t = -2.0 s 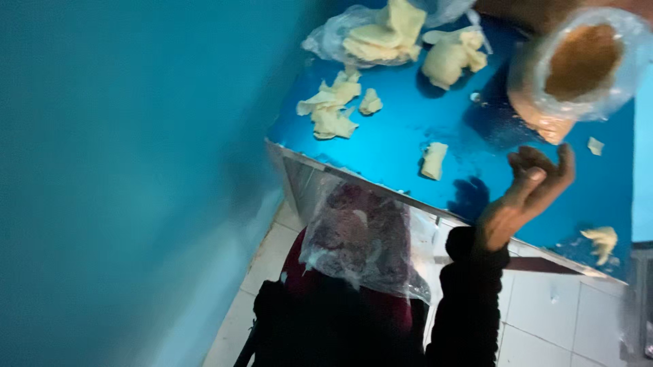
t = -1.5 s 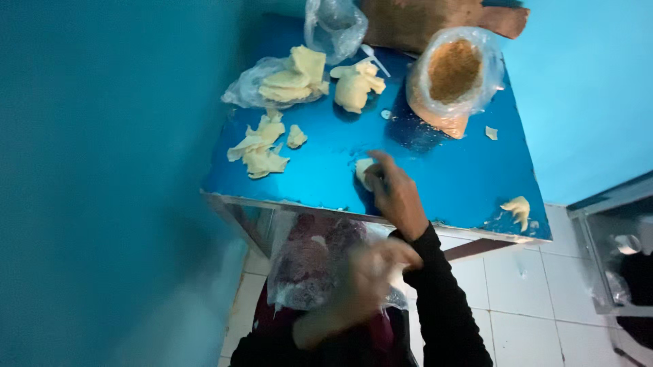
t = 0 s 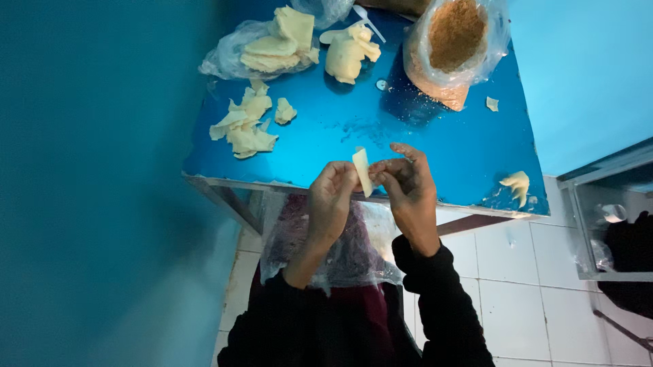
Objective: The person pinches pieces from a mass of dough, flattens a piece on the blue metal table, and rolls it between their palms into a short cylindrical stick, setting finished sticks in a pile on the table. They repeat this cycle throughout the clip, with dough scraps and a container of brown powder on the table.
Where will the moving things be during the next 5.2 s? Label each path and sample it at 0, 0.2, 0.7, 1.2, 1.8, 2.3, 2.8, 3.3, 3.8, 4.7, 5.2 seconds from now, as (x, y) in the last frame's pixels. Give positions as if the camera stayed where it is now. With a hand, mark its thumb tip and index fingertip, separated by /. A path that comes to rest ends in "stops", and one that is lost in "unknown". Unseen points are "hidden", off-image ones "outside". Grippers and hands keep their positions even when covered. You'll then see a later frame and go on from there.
thin dough wrapper (first filled roll): (363, 171) (354, 172) (344, 180) (394, 193) (382, 186) (356, 178) (336, 169) (358, 176) (341, 157) (372, 186) (372, 186)
thin dough wrapper (second filled roll): (361, 169) (355, 172) (341, 178) (398, 193) (384, 183) (350, 173) (325, 161) (340, 172) (305, 135) (329, 167) (329, 167)
left hand: (354, 173)/(358, 173) (345, 169)/(348, 167) (332, 170)/(338, 167) (391, 194)/(386, 187) (376, 189)/(372, 179) (350, 178)/(348, 172) (327, 170)/(325, 169) (343, 179)/(334, 166) (310, 131)/(301, 113) (355, 211)/(358, 194) (364, 212)/(369, 189)
right hand: (380, 176)/(392, 148) (393, 167)/(406, 137) (360, 193)/(349, 156) (409, 191)/(425, 162) (387, 184)/(403, 155) (367, 173)/(388, 148) (352, 166)/(371, 142) (360, 179)/(375, 149) (359, 156)/(356, 129) (495, 220)/(486, 190) (455, 207)/(431, 189)

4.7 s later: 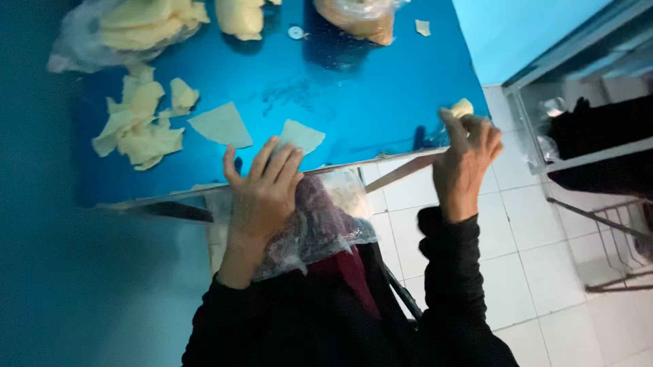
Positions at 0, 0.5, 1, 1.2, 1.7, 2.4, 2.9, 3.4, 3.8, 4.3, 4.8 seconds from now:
left hand: (303, 173)/(301, 154) (314, 171)/(312, 145) (311, 170)/(315, 149) (309, 169)/(314, 149) (313, 178)/(316, 160) (313, 173)/(321, 155) (317, 172)/(323, 154) (315, 169)/(321, 151) (315, 165)/(308, 149) (297, 156)/(289, 150) (288, 144)/(282, 147)
right hand: (452, 143)/(437, 113) (408, 140)/(379, 127) (332, 121)/(312, 110) (333, 138)/(307, 127) (476, 146)/(456, 128) (340, 135)/(316, 126) outside outside outside (346, 62)/(347, 36) (314, 138)/(306, 118)

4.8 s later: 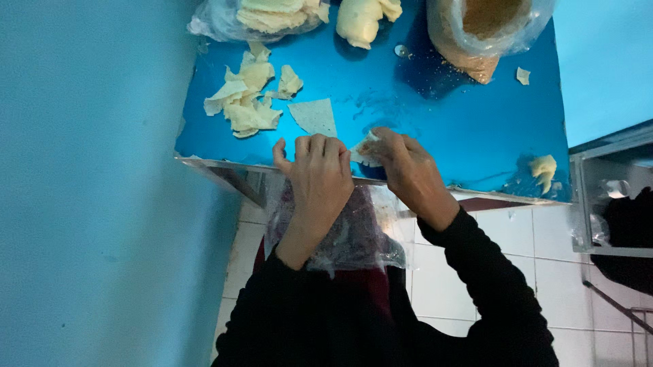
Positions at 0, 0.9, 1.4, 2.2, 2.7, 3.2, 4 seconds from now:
thin dough wrapper (first filled roll): (366, 152) (373, 147) (370, 145) (364, 136) (358, 138) (356, 132) (353, 137)
left hand: (348, 152)/(340, 153) (351, 158)/(356, 149) (353, 158)/(360, 155) (353, 142)/(353, 144) (349, 133)/(350, 136) (340, 132)/(343, 131) (336, 143)/(337, 151)
right hand: (377, 153)/(377, 130) (398, 152)/(397, 118) (389, 151)/(388, 116) (368, 141)/(364, 107) (364, 140)/(357, 98) (367, 134)/(359, 107) (362, 143)/(357, 114)

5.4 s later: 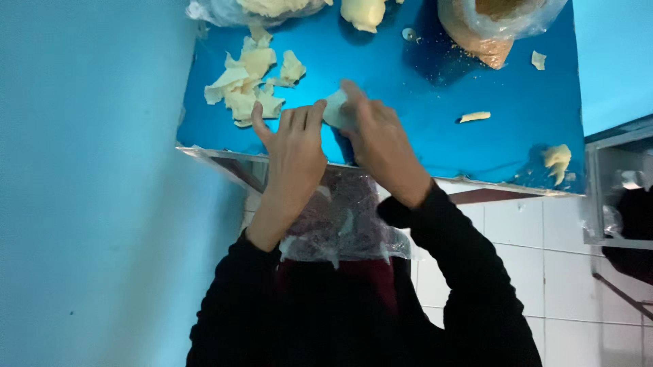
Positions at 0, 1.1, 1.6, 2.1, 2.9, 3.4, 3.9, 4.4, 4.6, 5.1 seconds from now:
thin dough wrapper (second filled roll): (336, 110) (387, 148) (387, 148) (387, 148) (387, 148) (387, 148) (387, 148) (387, 148) (387, 148) (379, 142)
left hand: (309, 128)/(321, 106) (371, 191)/(377, 162) (377, 184)/(381, 158) (372, 184)/(375, 158) (374, 183)/(376, 159) (373, 183)/(376, 157) (374, 181)/(376, 153) (365, 161)/(360, 143) (365, 153)/(356, 144) (362, 146)/(354, 144)
right hand: (358, 131)/(358, 86) (560, 197)/(540, 182) (522, 178)/(499, 159) (415, 138)/(401, 128) (415, 144)/(396, 128) (536, 52)/(515, 36) outside outside (474, 60)/(490, 23) (396, 154)/(394, 125)

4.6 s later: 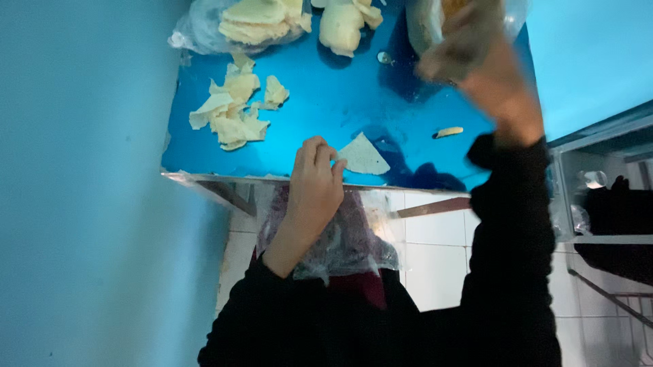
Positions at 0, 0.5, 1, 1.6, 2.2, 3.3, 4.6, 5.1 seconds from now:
thin dough wrapper (second filled roll): (363, 156) (356, 153) (362, 153) (361, 150) (355, 146) (349, 136) (420, 122) (443, 127)
left hand: (344, 164)/(334, 156) (340, 157)/(332, 156) (346, 158)/(338, 156) (342, 169)/(353, 155) (343, 150)/(348, 149) (335, 151)/(338, 143) unknown
right hand: (438, 74)/(449, 41) (373, 163)/(369, 136) (391, 162)/(391, 129) (386, 161)/(387, 123) (363, 159)/(360, 116) (360, 147)/(355, 112) (431, 121)/(448, 84) (445, 135)/(465, 90)

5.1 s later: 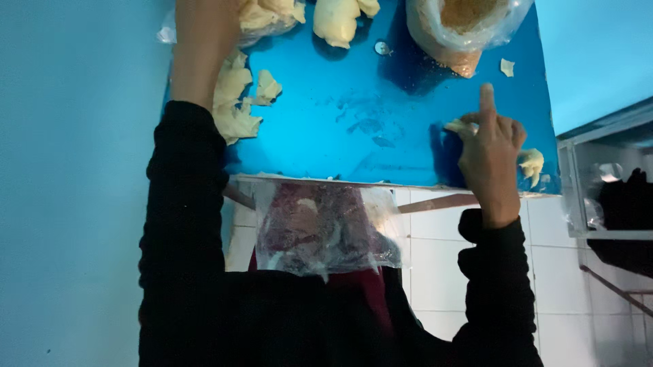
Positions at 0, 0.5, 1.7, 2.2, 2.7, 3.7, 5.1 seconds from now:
stack of folded dough sheets: hidden (204, 17) (357, 199) (337, 185) (330, 190) (318, 189) (325, 207)
torn dough sheet: hidden hidden (363, 172) (349, 160) (358, 167) (413, 150) (242, 123)
right hand: (462, 135)/(486, 88) (417, 115)/(450, 66) (378, 171)/(398, 115) (364, 185)/(386, 152) (369, 180)/(387, 145) (413, 151)/(429, 122) (357, 196)/(369, 151)

